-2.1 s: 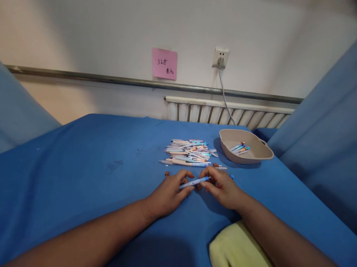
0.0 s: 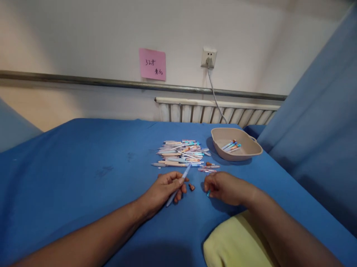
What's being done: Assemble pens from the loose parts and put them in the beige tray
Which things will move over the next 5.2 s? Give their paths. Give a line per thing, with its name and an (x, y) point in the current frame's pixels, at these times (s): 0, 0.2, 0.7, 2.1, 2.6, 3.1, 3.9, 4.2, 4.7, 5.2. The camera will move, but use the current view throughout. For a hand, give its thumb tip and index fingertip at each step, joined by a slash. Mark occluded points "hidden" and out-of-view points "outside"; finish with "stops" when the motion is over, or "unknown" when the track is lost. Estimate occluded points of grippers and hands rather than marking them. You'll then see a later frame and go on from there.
light blue pen: (179, 185) (183, 177) (186, 179) (186, 183) (187, 180) (182, 182) (235, 128) (226, 139) (226, 141) (227, 144)
teal pen cap: (208, 194) (206, 187) (201, 168) hidden (199, 167) (196, 159) (246, 122) (236, 134) hidden hidden
left hand: (187, 178)/(187, 183) (187, 179)/(188, 182) (188, 182)/(190, 185) (188, 186)/(191, 188) (188, 183)/(191, 188) (189, 174)/(188, 181) (235, 131)/(232, 131) (229, 138)/(226, 135) unknown
right hand: (213, 194)/(208, 194) (211, 192)/(208, 195) (201, 167)/(204, 172) (197, 173)/(199, 171) (205, 160)/(198, 164) (202, 159)/(200, 165) (195, 173)/(191, 174) (194, 175)/(190, 173) (194, 172)/(188, 168) (199, 166)/(195, 168)

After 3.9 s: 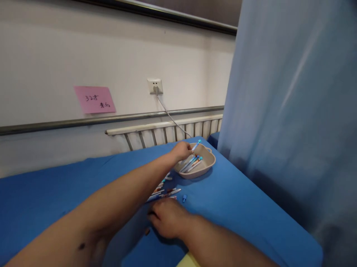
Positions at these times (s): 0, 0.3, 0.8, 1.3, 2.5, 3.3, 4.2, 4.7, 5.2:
light blue pen: (194, 148) (191, 160) (190, 163) (188, 168) (188, 168) hidden hidden hidden hidden
teal pen cap: (199, 141) (198, 153) hidden hidden hidden hidden hidden hidden hidden
small white plunger with brown end: hidden hidden hidden hidden (112, 246) (125, 247) (128, 244) (138, 247) (138, 247)
cream pen barrel: hidden hidden hidden hidden (122, 215) (122, 215) (122, 215) (132, 213) (135, 216)
right hand: (150, 218)/(149, 220) (151, 221)/(149, 218) (149, 218)/(145, 214) (156, 207)/(153, 211) (164, 205)/(161, 204) (146, 240)/(145, 239) (159, 216)/(159, 219) (165, 205)/(165, 206) (162, 212)/(162, 216)

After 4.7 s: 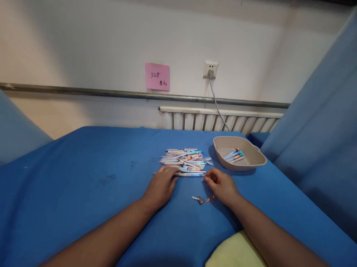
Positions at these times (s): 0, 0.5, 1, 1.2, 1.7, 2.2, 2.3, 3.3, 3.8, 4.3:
cream pen barrel: (180, 174) (181, 178) (181, 183) (181, 183) (175, 179) (173, 176) (178, 182) (180, 186) (182, 192) (156, 169)
blue upper pen barrel: (195, 174) (195, 176) (194, 181) (198, 188) (199, 190) (198, 189) (198, 189) (191, 195) stops
left hand: (178, 179)/(183, 174) (179, 179)/(180, 179) (185, 179)/(184, 185) (184, 179)/(185, 183) (176, 176)/(180, 175) (180, 179)/(178, 183) (182, 185)/(180, 190) (188, 189)/(181, 198) (186, 195)/(187, 195) (161, 172)/(158, 178)
right hand: (207, 178)/(206, 179) (205, 183)/(204, 186) (203, 187)/(198, 178) (204, 189)/(198, 182) (207, 185)/(202, 179) (211, 175)/(208, 172) (208, 186)/(201, 181) (203, 182)/(202, 186) (205, 189)/(203, 190) (204, 187)/(204, 192)

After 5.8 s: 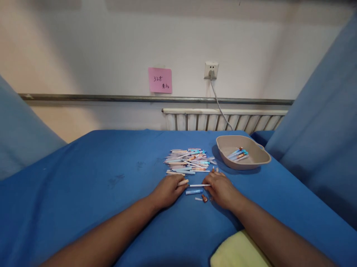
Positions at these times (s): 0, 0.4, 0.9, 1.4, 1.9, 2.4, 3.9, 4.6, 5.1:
cream pen barrel: (183, 182) (186, 175) (184, 174) (181, 173) (181, 173) (180, 172) (183, 175) (185, 177) (188, 178)
white ink refill: (201, 185) (200, 187) (210, 171) (210, 172) (210, 172) (210, 173) (208, 176) (205, 180) hidden
left hand: (187, 183)/(184, 189) (188, 176)/(188, 178) (188, 176)/(185, 182) (189, 174)/(184, 179) (189, 175)/(184, 179) (189, 175)/(186, 179) (190, 179)/(190, 180) (193, 182)/(191, 183) (196, 182)/(193, 181)
right hand: (205, 186)/(204, 189) (203, 187)/(203, 191) (209, 171)/(211, 174) (209, 172)/(211, 175) (210, 173)/(212, 176) (209, 173)/(211, 176) (208, 177)/(209, 179) (205, 181)/(205, 185) (205, 189)/(193, 181)

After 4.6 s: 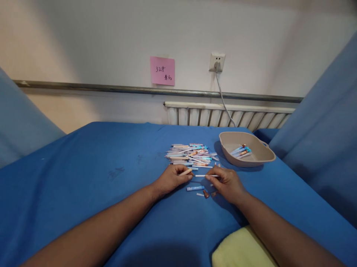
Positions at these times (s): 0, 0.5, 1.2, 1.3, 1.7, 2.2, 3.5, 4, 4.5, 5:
cream pen barrel: (186, 172) (189, 172) (183, 171) (183, 171) (184, 172) (190, 170) (200, 187) (214, 200) (197, 178) (184, 174)
white ink refill: (207, 176) hidden hidden hidden hidden hidden hidden hidden (202, 174) (188, 169)
left hand: (194, 177)/(192, 178) (198, 178)/(195, 176) (183, 173)/(186, 174) (181, 175)/(184, 177) (182, 175)/(182, 175) (189, 170)/(187, 170) (200, 186)/(199, 188) (214, 205)/(218, 204) (204, 185)/(207, 185) (189, 174)/(190, 172)
right hand: (207, 177)/(206, 180) (207, 185)/(195, 176) (210, 176)/(201, 169) (209, 177)/(201, 170) (209, 178)/(200, 172) (209, 178)/(199, 172) (207, 181)/(204, 186) (219, 167)/(203, 175) (216, 165)/(207, 171) (200, 193)/(193, 188)

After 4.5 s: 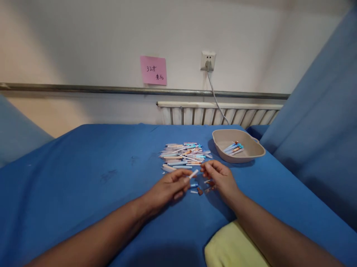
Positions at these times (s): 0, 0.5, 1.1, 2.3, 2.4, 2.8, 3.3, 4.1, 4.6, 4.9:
cream pen barrel: (190, 177) (177, 174) (180, 180) (181, 187) (179, 188) (184, 190) (183, 193) stops
blue upper pen barrel: (194, 185) (188, 188) (197, 172) (195, 180) (195, 180) (196, 181) (198, 186) (197, 190) (192, 192) (195, 189)
white ink refill: (195, 173) (181, 169) (186, 176) hidden hidden hidden hidden hidden hidden hidden
left hand: (196, 184)/(199, 184) (181, 174)/(183, 171) (184, 181)/(188, 180) (186, 186)/(189, 185) (188, 187)/(190, 184) (189, 190)/(193, 184) (190, 196)/(193, 195) (190, 196)/(193, 182) stops
right hand: (208, 164)/(200, 170) (194, 192)/(187, 187) (203, 170)/(198, 173) (194, 182)/(194, 180) (194, 182)/(195, 180) (194, 183)/(196, 183) (194, 187)/(198, 190) (192, 193)/(194, 197) (193, 190)/(197, 197) (193, 193)/(193, 192)

